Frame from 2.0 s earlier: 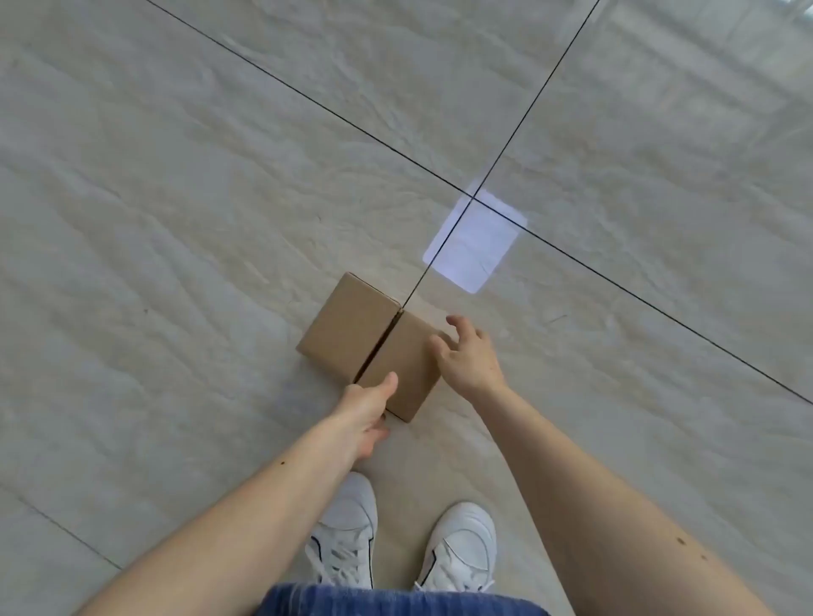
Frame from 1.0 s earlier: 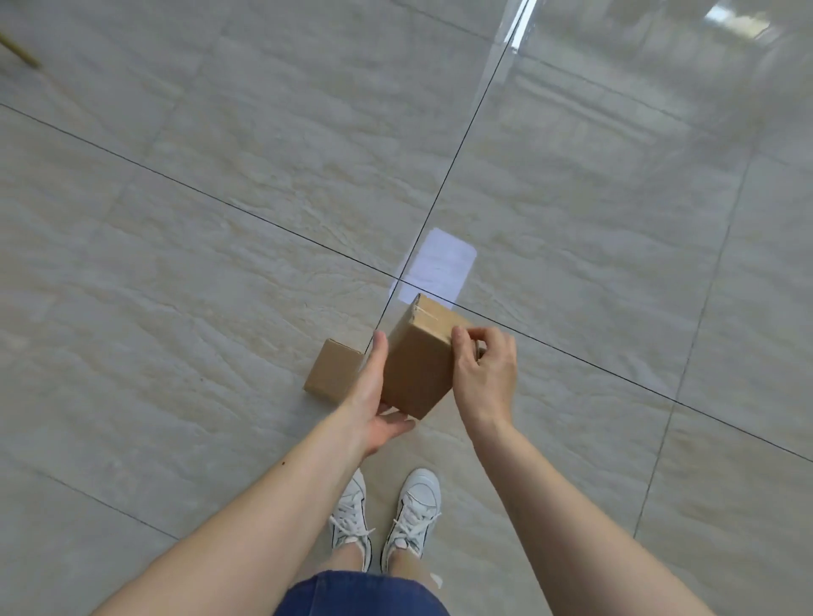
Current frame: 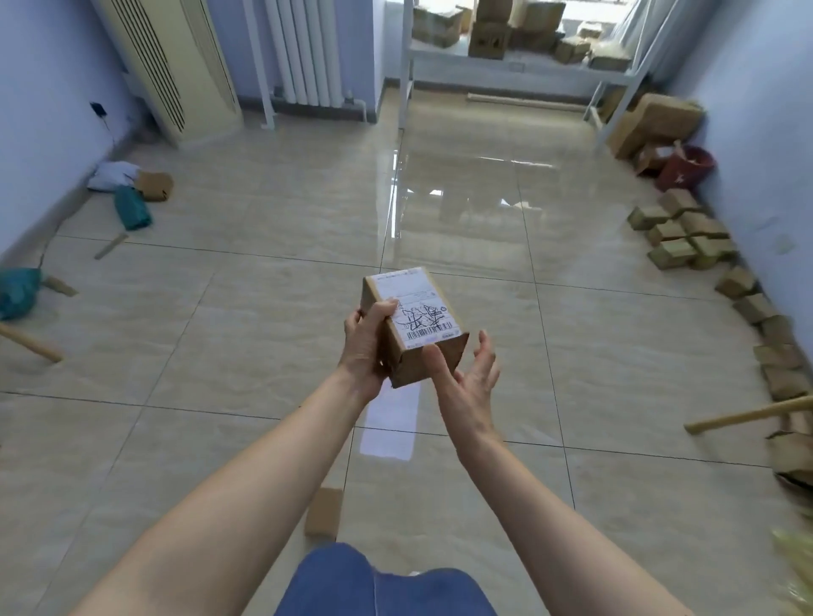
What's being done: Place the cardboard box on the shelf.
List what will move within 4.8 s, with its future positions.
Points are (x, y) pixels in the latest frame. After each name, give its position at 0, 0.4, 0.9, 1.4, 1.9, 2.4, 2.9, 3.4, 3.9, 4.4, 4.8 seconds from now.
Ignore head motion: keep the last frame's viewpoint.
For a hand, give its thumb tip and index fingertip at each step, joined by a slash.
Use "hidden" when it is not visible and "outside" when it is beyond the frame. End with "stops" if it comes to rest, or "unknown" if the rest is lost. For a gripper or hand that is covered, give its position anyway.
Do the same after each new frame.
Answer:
small cardboard box with white label: (414, 325) (418, 307) (443, 276) (485, 253) (483, 209) (464, 129) (479, 71) (455, 28) outside outside outside
left hand: (404, 301)/(388, 310) (402, 279)/(392, 296) (424, 275)/(412, 274) (466, 253)/(462, 254) (470, 199)/(465, 210) (449, 123)/(450, 129) (468, 68)/(466, 76) (446, 21)/(441, 33) outside/(436, 1) outside outside
right hand: (427, 350)/(475, 326) (452, 304)/(459, 293) (480, 265)/(482, 278) (505, 237)/(516, 252) (509, 187)/(506, 204) (491, 106)/(484, 130) (500, 55)/(495, 66) (474, 13)/(469, 26) outside outside outside

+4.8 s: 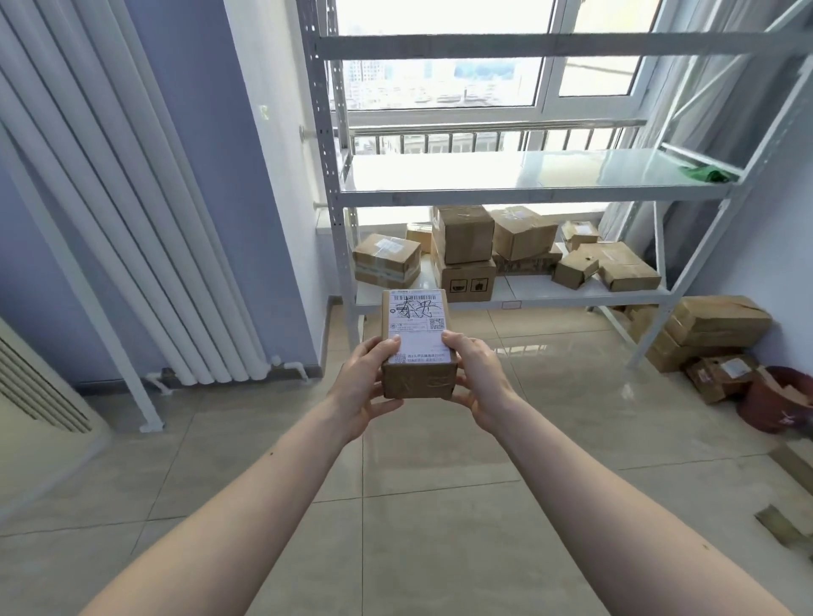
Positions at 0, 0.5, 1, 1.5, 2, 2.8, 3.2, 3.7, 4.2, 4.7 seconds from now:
small cardboard box with white label: (417, 342) (410, 248) (410, 193) (401, 166) (402, 159) (401, 162) (401, 162) (400, 159) stops
left hand: (399, 340)/(397, 337) (399, 246)/(398, 249) (401, 191)/(399, 195) (393, 167)/(393, 176) (395, 157)/(393, 167) (396, 153)/(387, 172) (397, 172)/(387, 168) (394, 168)/(390, 163) (391, 163)/(392, 158) (393, 161)/(393, 159)
right hand: (443, 334)/(441, 338) (430, 242)/(427, 251) (424, 191)/(420, 198) (411, 161)/(407, 170) (412, 154)/(413, 164) (411, 154)/(416, 169) (408, 169)/(417, 165) (407, 165)/(411, 162) stops

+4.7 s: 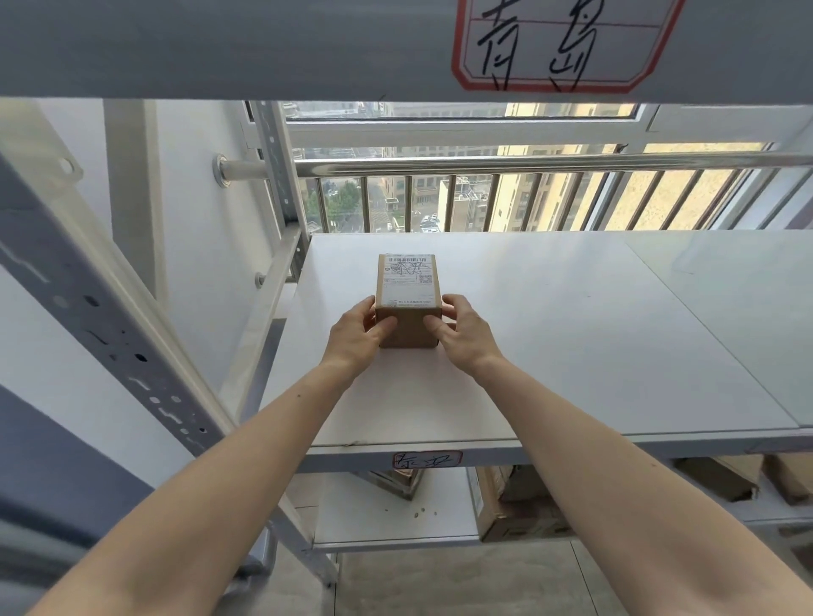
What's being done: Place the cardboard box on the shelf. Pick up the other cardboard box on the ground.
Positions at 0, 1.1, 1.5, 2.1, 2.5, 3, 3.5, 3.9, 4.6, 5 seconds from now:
left hand: (395, 323)/(395, 308) (298, 358)/(298, 358) (189, 531)/(197, 529) unknown
right hand: (425, 318)/(439, 300) (350, 345)/(354, 356) (246, 494)/(252, 507) unknown

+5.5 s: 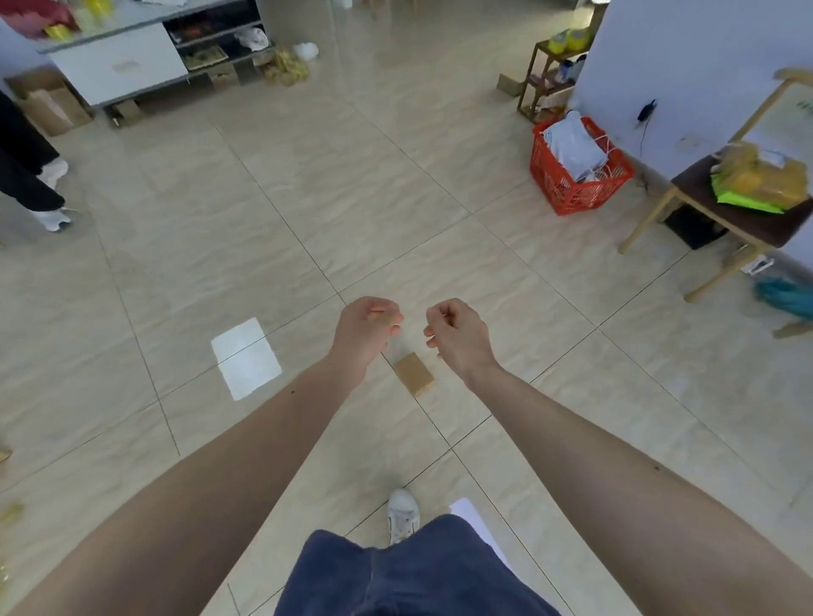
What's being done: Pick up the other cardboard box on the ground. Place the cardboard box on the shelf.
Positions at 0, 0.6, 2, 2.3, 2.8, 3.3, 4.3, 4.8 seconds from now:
small cardboard box with white label: (413, 373) (413, 373) (413, 373) (413, 373) (413, 373) (412, 375) (424, 327) (440, 283)
left hand: (395, 312)/(400, 311) (362, 207)/(366, 213) (490, 245)/(487, 245) (462, 290)/(461, 289) (430, 352)/(433, 352) (421, 373)/(428, 375) (437, 327)/(452, 336) (441, 279)/(469, 285)
right hand: (434, 310)/(429, 319) (403, 226)/(397, 231) (471, 277)/(468, 274) (434, 319)/(431, 317) (417, 368)/(412, 375) (416, 380)/(409, 386) (427, 332)/(423, 352) (445, 293)/(432, 309)

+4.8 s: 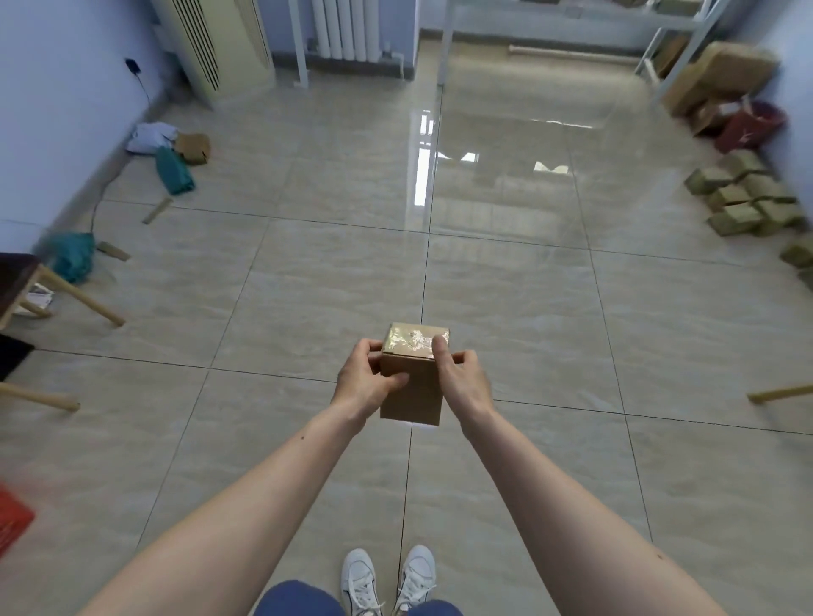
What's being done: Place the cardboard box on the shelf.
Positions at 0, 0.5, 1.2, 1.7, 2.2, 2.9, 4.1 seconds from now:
small cardboard box with white label: (414, 372) (427, 328) (431, 318) (424, 310) (424, 303) (445, 309) (461, 308)
left hand: (406, 380)/(389, 351) (418, 315)/(392, 302) (439, 307)/(419, 281) (419, 291)/(384, 258) (430, 286)/(358, 252) (425, 276)/(393, 268) (442, 275)/(433, 277)
right hand: (438, 335)/(443, 359) (441, 341)/(457, 331) (457, 295)/(469, 306) (462, 300)/(470, 297) (448, 292)/(468, 294) (479, 297)/(487, 299) (496, 272)/(490, 285)

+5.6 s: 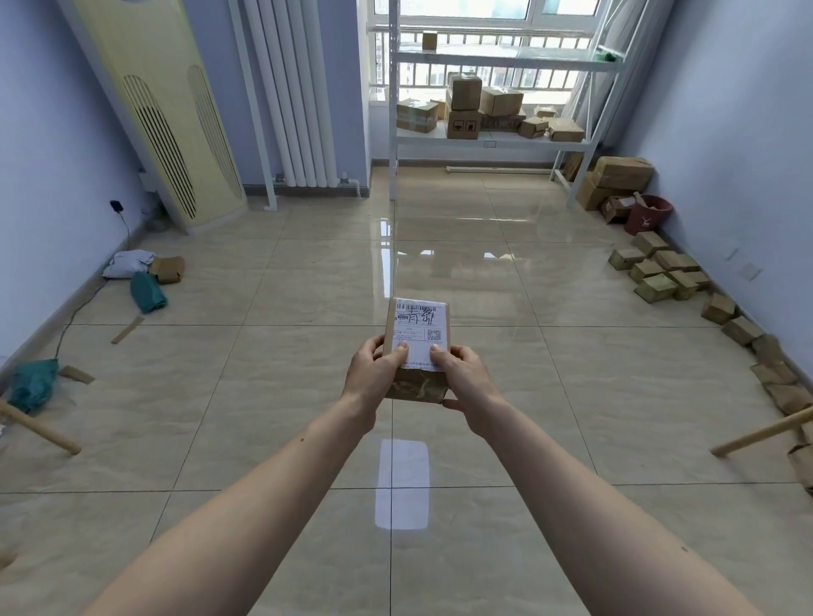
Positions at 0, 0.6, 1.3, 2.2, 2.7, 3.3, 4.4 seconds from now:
small cardboard box with white label: (418, 349) (406, 247) (438, 164) (428, 107) (433, 78) (428, 48) outside
left hand: (406, 343)/(400, 334) (393, 237)/(400, 236) (429, 156)/(425, 159) (421, 101)/(419, 105) (428, 73)/(426, 76) (426, 46)/(424, 45) outside
right hand: (430, 346)/(435, 350) (417, 243)/(419, 252) (447, 157)/(453, 171) (435, 101)/(439, 113) (440, 73)/(442, 82) (432, 48)/(436, 52) outside

